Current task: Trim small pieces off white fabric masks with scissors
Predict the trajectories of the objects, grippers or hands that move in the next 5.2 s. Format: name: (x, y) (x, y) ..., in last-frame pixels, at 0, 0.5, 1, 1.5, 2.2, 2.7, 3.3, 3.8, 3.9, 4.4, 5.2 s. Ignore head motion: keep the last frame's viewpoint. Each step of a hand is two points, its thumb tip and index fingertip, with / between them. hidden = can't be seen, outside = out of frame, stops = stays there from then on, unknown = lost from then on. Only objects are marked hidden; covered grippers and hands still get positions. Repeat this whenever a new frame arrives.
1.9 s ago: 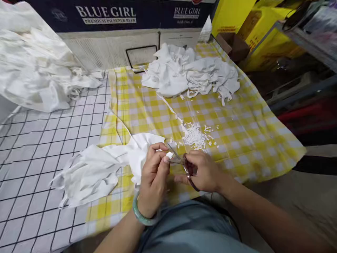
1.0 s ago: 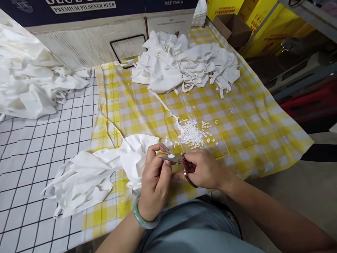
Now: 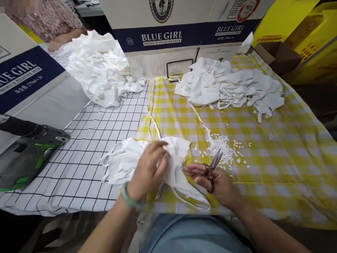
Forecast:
metal scissors: (211, 169) (179, 147) (200, 147) (188, 153) (191, 165) (191, 166) (214, 170) (221, 174) (187, 174) (238, 52) (217, 140)
white fabric mask with straps: (175, 165) (167, 163) (169, 158) (173, 169) (179, 166) (181, 167) (180, 158) (164, 167) (163, 168) (200, 52) (200, 80)
left hand: (167, 156)/(174, 156) (155, 142)/(154, 147) (172, 156)/(179, 162) (166, 150)/(176, 158) (176, 160)/(182, 171) (179, 161)/(187, 170) (208, 162)/(212, 174) (155, 174)/(156, 171) (158, 183)/(160, 166) (185, 92)/(183, 83) (222, 147)/(225, 136)
right hand: (193, 178)/(186, 169) (166, 146)/(167, 142) (175, 145)/(174, 144) (169, 162)/(172, 161) (180, 182)/(200, 174) (179, 182)/(200, 175) (205, 178)/(223, 186) (202, 178)/(208, 162) (180, 194)/(181, 173) (219, 67)/(230, 68) (211, 156)/(210, 160)

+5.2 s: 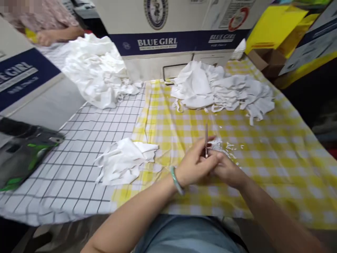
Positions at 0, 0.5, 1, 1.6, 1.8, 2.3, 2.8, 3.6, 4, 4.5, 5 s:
metal scissors: (206, 143) (184, 157) (168, 148) (163, 135) (163, 131) (158, 125) (187, 160) (197, 168) (202, 168) (234, 164) (171, 111)
white fabric mask with straps: (125, 162) (127, 160) (134, 160) (129, 149) (133, 154) (144, 156) (139, 162) (155, 161) (160, 161) (167, 164) (138, 152)
left hand: (211, 149)/(214, 138) (133, 149)/(137, 147) (125, 143)/(133, 138) (136, 141)/(129, 149) (144, 154)/(141, 152) (152, 163)/(157, 169) (173, 153)/(177, 165) (187, 160)/(191, 170) (195, 160)/(199, 172) (203, 174)/(202, 190) (133, 119)/(134, 129)
right hand: (200, 158)/(200, 162) (167, 168)/(180, 151) (156, 151)/(166, 144) (145, 144)/(153, 135) (147, 149)/(154, 138) (147, 144)/(152, 136) (179, 174)/(190, 165) (188, 181)/(204, 178) (195, 177)/(213, 181) (219, 173)/(219, 171) (156, 123)/(166, 121)

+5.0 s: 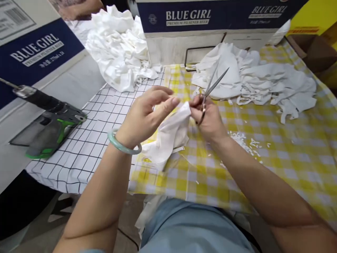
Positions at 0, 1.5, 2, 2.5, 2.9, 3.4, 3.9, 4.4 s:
metal scissors: (205, 96) (201, 118) (197, 141) (212, 160) (213, 161) (214, 160) (243, 171) (176, 148)
white fabric mask with straps: (171, 135) (176, 138) (173, 151) (171, 146) (172, 146) (174, 146) (180, 151) (170, 158)
left hand: (170, 99)/(169, 111) (175, 151)/(179, 159) (175, 138)/(182, 147) (202, 150)/(210, 161) (204, 151)/(210, 162) (207, 152)/(215, 163) (230, 160)/(228, 173) (171, 148)/(179, 134)
right hand: (186, 108)/(196, 107) (181, 133)/(184, 125) (181, 152)/(186, 145) (201, 174)/(220, 171) (202, 173)/(220, 172) (205, 169)/(221, 172) (232, 172)/(243, 181) (180, 149)/(178, 143)

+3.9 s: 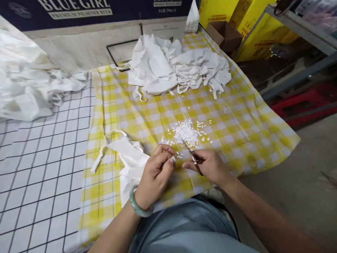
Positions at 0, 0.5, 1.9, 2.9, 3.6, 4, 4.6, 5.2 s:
metal scissors: (194, 157) (136, 158) hidden hidden hidden hidden (235, 136) (235, 136)
white fabric mask with straps: (131, 164) (132, 172) (150, 66) stops
bunch of white fabric masks: hidden hidden hidden outside (1, 82) (98, 137) (88, 133) (88, 127)
left hand: (172, 157)/(173, 171) (116, 169)/(120, 149) (95, 122)/(90, 111) outside unknown
right hand: (184, 164)/(197, 165) (126, 165)/(117, 162) (132, 122)/(132, 120) outside unknown

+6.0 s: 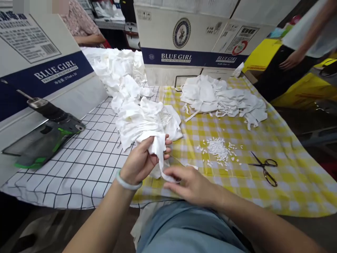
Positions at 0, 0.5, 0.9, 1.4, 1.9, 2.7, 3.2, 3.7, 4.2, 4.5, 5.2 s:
metal scissors: (263, 166) (263, 166) (263, 166) (263, 166) (263, 166) (263, 166) (263, 166) (274, 163) (207, 152) (203, 155) (204, 164)
white fabric mask with straps: (159, 151) (151, 142) (169, 146) (190, 151) (183, 150) hidden hidden (177, 157) (171, 154) (169, 153) (171, 152)
left hand: (156, 136)/(168, 136) (137, 121)/(146, 122) (176, 134)/(182, 127) (202, 146)/(209, 155) (170, 149)/(170, 161) unknown
right hand: (165, 185)/(167, 184) (196, 188)/(187, 179) (190, 181)/(189, 186) (193, 150)/(188, 142) (185, 156)/(178, 139) (150, 167)/(150, 164) (276, 167)/(267, 164) (267, 165)/(257, 157) (210, 157)/(204, 151) (207, 166)/(204, 153) (197, 174)/(209, 172)

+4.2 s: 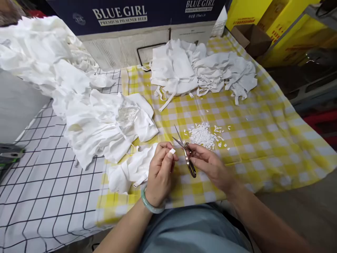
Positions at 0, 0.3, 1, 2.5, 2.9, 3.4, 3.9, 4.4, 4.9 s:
metal scissors: (186, 150) (182, 155) (184, 166) (200, 166) (197, 165) (191, 162) (189, 159) (177, 167) (185, 171)
white fabric mask with straps: (133, 169) (130, 169) (131, 168) (147, 164) (141, 169) (127, 176) (128, 174) stops
left hand: (172, 151)/(177, 162) (167, 152)/(175, 162) (170, 156)/(176, 168) (192, 154)/(196, 165) (194, 175)/(201, 183) (166, 165)/(173, 176) (162, 161)/(171, 174) (160, 164)/(165, 179) (168, 163)/(172, 178)
right hand: (190, 158)/(183, 149) (187, 169)/(183, 151) (175, 181)/(191, 174) (194, 168)/(208, 177) unknown

